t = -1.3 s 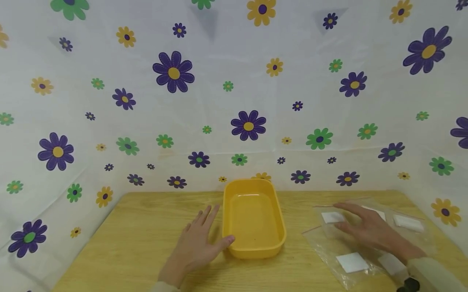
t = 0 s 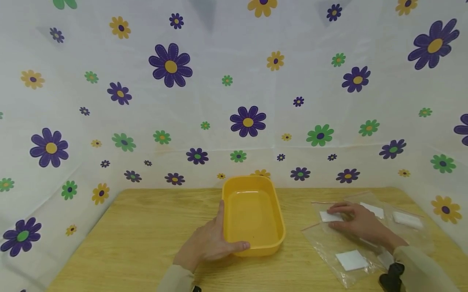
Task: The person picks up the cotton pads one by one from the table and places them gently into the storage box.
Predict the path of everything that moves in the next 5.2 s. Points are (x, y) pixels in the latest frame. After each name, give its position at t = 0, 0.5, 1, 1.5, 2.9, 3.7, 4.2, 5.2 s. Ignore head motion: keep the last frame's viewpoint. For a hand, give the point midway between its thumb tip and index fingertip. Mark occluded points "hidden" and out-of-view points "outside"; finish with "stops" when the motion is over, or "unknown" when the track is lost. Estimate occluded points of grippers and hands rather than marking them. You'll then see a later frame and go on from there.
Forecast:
small clear zip bag with cotton pad: (331, 217) (330, 217) (325, 215) (312, 209) (259, 209) (255, 228) stops
right hand: (325, 217) (329, 219) (326, 214) (313, 210) (265, 211) (261, 216) (264, 215) (293, 214)

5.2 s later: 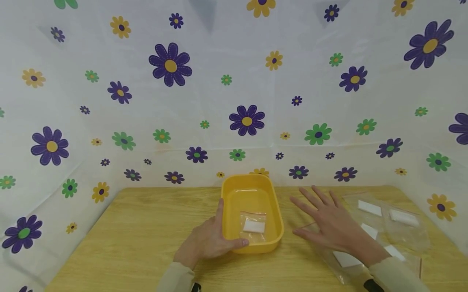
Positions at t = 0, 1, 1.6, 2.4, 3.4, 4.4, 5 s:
large clear zip bag with cotton pad: (342, 259) (342, 259) (342, 259) (327, 243) (324, 236) (304, 209) (286, 201)
right hand: (291, 212) (315, 224) (324, 238) (327, 245) (323, 231) (300, 204) (282, 195)

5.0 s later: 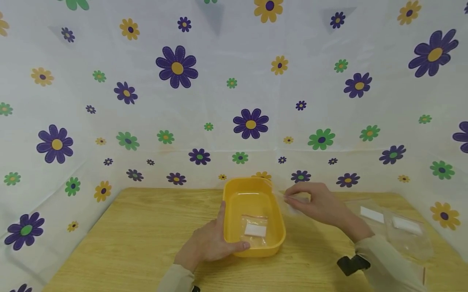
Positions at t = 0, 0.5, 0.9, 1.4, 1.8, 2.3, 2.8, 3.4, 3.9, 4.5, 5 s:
large clear zip bag with cotton pad: (290, 204) (269, 203) (260, 203) (255, 214) (249, 225) stops
right hand: (284, 198) (266, 197) (257, 195) (249, 199) (252, 203) (261, 201) (277, 200) (293, 202) (310, 205) (333, 211) (356, 214)

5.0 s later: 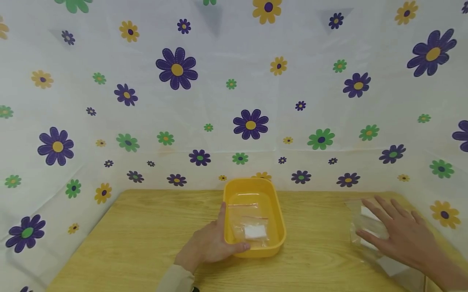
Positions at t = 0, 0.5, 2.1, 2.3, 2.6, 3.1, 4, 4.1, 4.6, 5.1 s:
clear zip bag with cotton pad: (408, 228) (408, 228) (402, 227) (402, 227) (400, 229) (388, 223) (358, 218) (353, 216) (338, 211) (319, 207)
right hand: (356, 214) (385, 217) (395, 229) (395, 230) (395, 231) (387, 222) (359, 213) (355, 212) (338, 207) (320, 202)

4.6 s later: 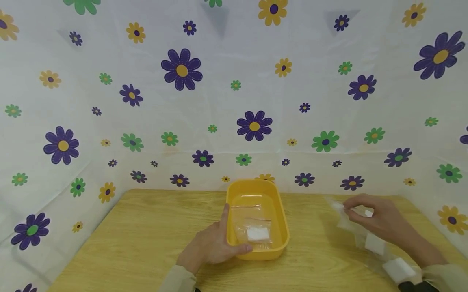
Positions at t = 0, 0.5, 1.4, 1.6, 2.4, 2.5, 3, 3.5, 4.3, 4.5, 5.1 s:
clear zip bag with cotton pad: (342, 214) (324, 209) (286, 203) (276, 203) (259, 201) (257, 201) (253, 207) (256, 217) stops
right hand: (343, 210) (324, 205) (288, 199) (279, 200) (260, 200) (259, 200) (253, 202) (256, 202) (269, 199) (276, 199) (299, 202)

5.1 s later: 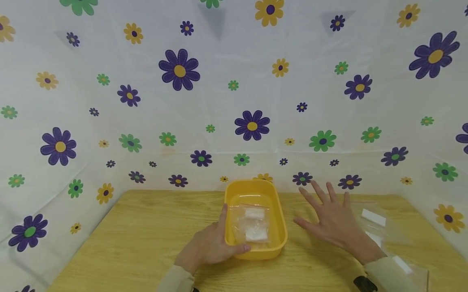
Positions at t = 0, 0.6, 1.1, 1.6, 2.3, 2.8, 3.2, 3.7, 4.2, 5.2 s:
right hand: (297, 201) (318, 202) (333, 203) (347, 203) (363, 205) (367, 207) (365, 218) (366, 221) (364, 224) (365, 218)

